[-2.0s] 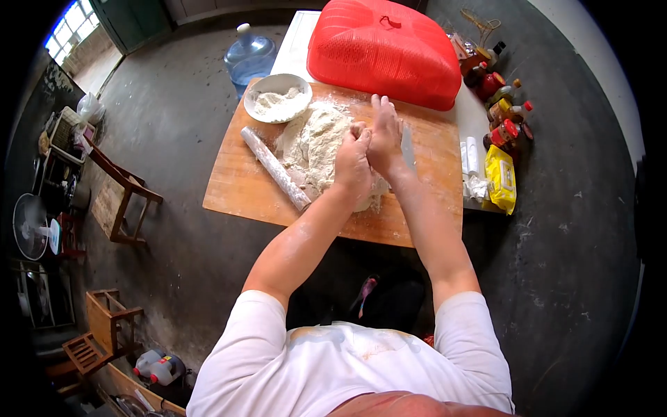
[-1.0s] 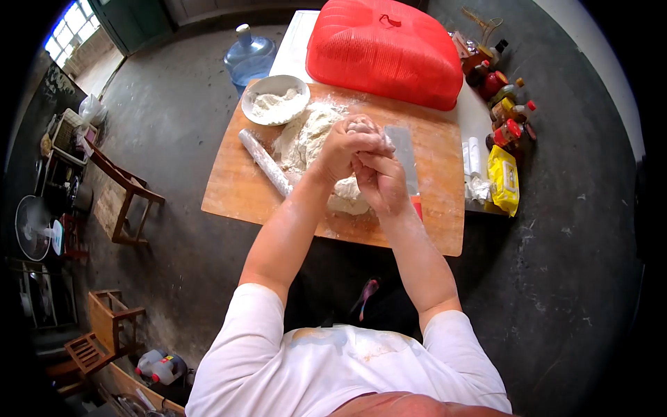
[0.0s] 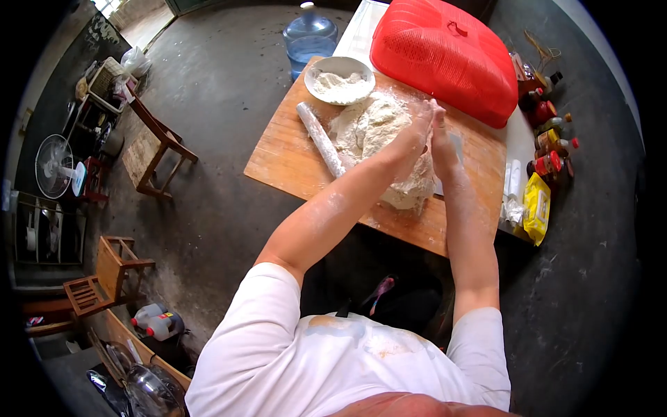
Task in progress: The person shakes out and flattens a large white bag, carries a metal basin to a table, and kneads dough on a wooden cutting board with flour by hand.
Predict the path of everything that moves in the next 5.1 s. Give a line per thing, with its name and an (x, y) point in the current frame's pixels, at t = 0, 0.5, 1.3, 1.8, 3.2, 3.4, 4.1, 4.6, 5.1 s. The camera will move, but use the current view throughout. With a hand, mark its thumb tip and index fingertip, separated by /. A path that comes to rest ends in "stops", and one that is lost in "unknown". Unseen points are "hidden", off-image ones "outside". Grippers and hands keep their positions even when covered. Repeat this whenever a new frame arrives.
white bowl of flour: (340, 80) (340, 80) (369, 75) (375, 74) (493, 147) stops
wooden rolling pin: (324, 146) (324, 146) (324, 146) (324, 146) (324, 146) (324, 146) (323, 126) (389, 98) (414, 103)
cleaver with red handle: (450, 167) (450, 167) (450, 167) (450, 167) (450, 167) (450, 167) (461, 178) (482, 181) (482, 181)
left hand: (423, 104)/(430, 109) (314, 84)/(316, 93) (335, 76)/(334, 84) (344, 83)/(347, 91) (362, 103)/(364, 104) (327, 118)/(331, 117) (329, 119)/(326, 114) (369, 55)/(377, 63) (418, 70)/(414, 74)
right hand: (442, 108)/(425, 105) (436, 139)/(427, 128) (396, 120)/(417, 86) (360, 99)/(377, 82) (500, 168)/(492, 168) (497, 168)/(487, 171) (462, 200)/(473, 180) (410, 156)/(417, 136) (421, 169)/(413, 158)

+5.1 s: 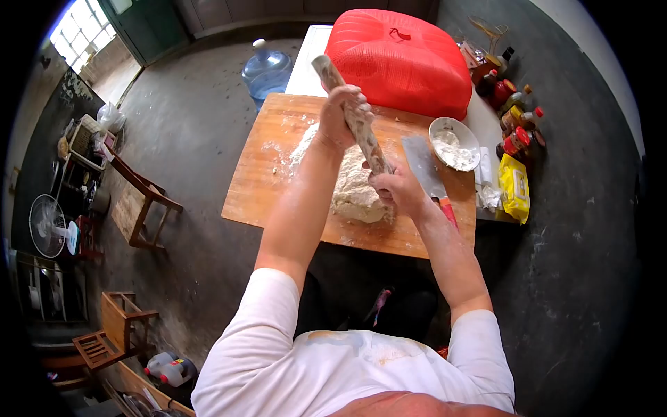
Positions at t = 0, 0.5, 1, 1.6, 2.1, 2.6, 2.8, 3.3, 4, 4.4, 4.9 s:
wooden rolling pin: (355, 121) (359, 115) (383, 109) (389, 139) (457, 141) stops
cleaver with red handle: (426, 175) (426, 175) (426, 175) (426, 175) (426, 175) (433, 176) (438, 188) (465, 216) (458, 208) stops
left hand: (354, 89)/(351, 93) (363, 84)/(361, 92) (376, 117)/(372, 118) (334, 139)/(331, 136) (320, 137)/(313, 127) (369, 157)/(352, 128) (367, 156)/(351, 129) (364, 156)/(349, 130) (294, 158)/(275, 146) (321, 136)/(308, 123) (363, 126)/(350, 140)
right hand: (376, 182)/(368, 172) (377, 164)/(378, 154) (397, 114)/(386, 101) (428, 151)/(429, 147) (453, 156)/(465, 151) (441, 220)/(445, 200) (453, 231)/(454, 214) (467, 260)/(474, 243) (393, 228)/(416, 200) (367, 208)/(401, 174) (387, 191)/(399, 167)

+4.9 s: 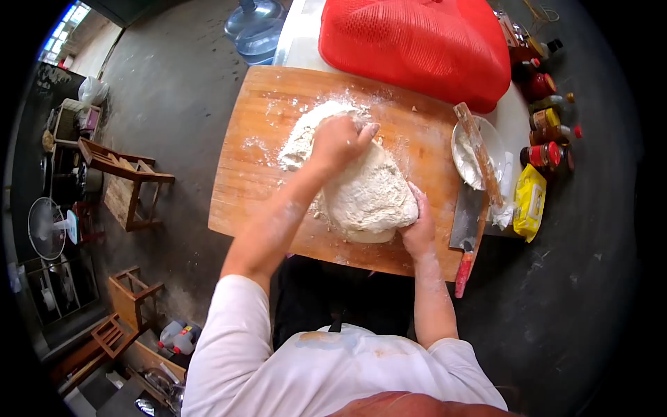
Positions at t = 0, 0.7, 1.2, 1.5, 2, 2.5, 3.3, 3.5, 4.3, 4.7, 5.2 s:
large lump of dough: (365, 186) (371, 197) (370, 191) stops
left hand: (373, 127)/(354, 139) (349, 196)/(344, 172) (301, 128)/(295, 113) (296, 124)/(298, 115) (282, 122)/(308, 118) (430, 136)/(448, 131) (328, 122)/(352, 118) (291, 128)/(285, 114) (292, 119)/(294, 103) (283, 130)/(296, 122) (461, 126)/(471, 129)
right hand: (392, 210)/(410, 182) (428, 213)/(424, 179) (326, 107)/(328, 105) (308, 129)/(305, 131) (359, 140)/(357, 126) (481, 166)/(489, 149) (480, 166)/(488, 152) (453, 142)/(454, 129) (354, 115)/(349, 109) (301, 144)/(302, 143) (470, 174)/(461, 158)

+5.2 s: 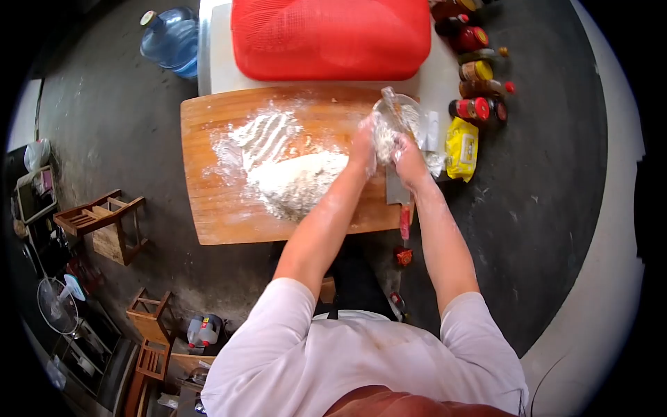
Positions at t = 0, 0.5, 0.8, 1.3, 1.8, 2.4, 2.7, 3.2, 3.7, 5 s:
large lump of dough: (304, 182) (313, 182) (305, 167) (291, 178) (295, 164) (298, 162) (280, 181) (288, 158) (290, 166) (278, 181)
left hand: (372, 124)/(384, 121) (325, 187)/(318, 163) (322, 150)/(310, 130) (336, 171)/(327, 161) (335, 145)/(330, 128) (288, 157)/(270, 148) (283, 146)/(279, 138) (295, 134)/(291, 121) (291, 107)/(285, 109) (273, 188)/(271, 175)
right hand: (387, 157)/(379, 143) (330, 204)/(351, 161) (333, 169)/(352, 138) (330, 212)/(349, 175) (329, 177)/(354, 153) (329, 148)/(327, 132) (272, 197)/(277, 191) (311, 159)/(307, 130) (294, 158)/(300, 135) (273, 128)/(266, 102)

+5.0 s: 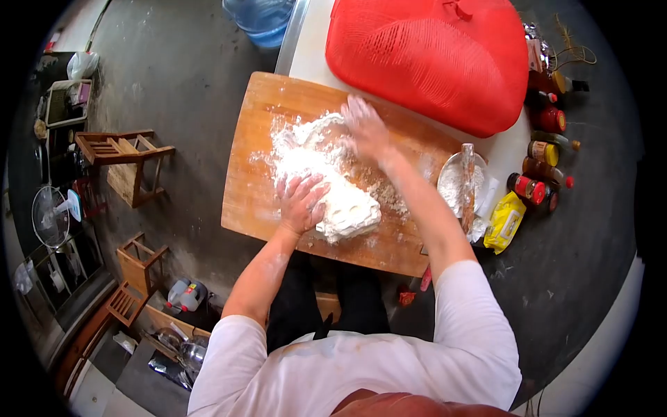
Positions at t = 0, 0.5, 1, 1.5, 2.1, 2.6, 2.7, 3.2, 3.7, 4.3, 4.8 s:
large lump of dough: (329, 195) (337, 189) (319, 184) (326, 170) (320, 173) (328, 164) (329, 162) (330, 175) (324, 187) stops
left hand: (324, 203)/(326, 188) (333, 173)/(336, 160) (348, 217)/(357, 198) (369, 185)/(378, 163) (369, 195)/(372, 180) (355, 179)/(371, 157) (355, 175)/(370, 153) (364, 167)/(370, 146) (286, 147)/(313, 128) (275, 190)/(278, 175) (292, 196)/(280, 175)
right hand: (343, 138)/(346, 109) (375, 207)/(380, 183) (334, 236)/(362, 205) (351, 205)/(384, 178) (342, 217)/(341, 190) (376, 226)/(387, 198) (392, 222)/(411, 199) (349, 234)/(360, 203) (342, 219)/(365, 192) (324, 234)/(347, 217) (355, 238)/(354, 229)

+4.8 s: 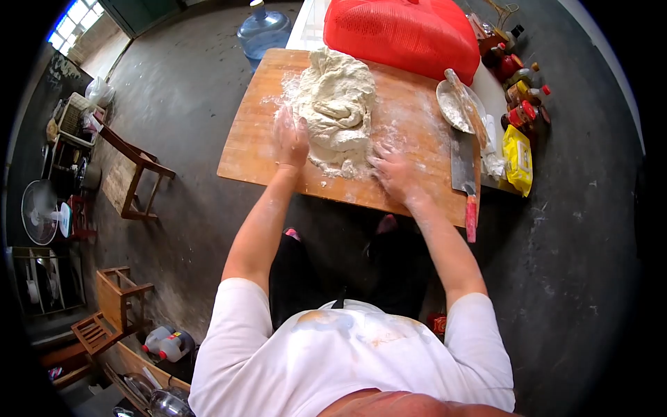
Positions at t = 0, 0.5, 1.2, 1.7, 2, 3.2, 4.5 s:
cleaver with red handle: (464, 174) (464, 174) (464, 174) (464, 174) (464, 174) (458, 176) (420, 176)
left hand: (302, 120)/(289, 107) (289, 119)/(283, 107) stops
right hand: (376, 169)/(372, 156) (362, 94)/(356, 87) (343, 168)/(361, 146) (382, 160)/(379, 148) (386, 173)/(382, 153) (460, 185)/(475, 172) (422, 181)/(429, 154)

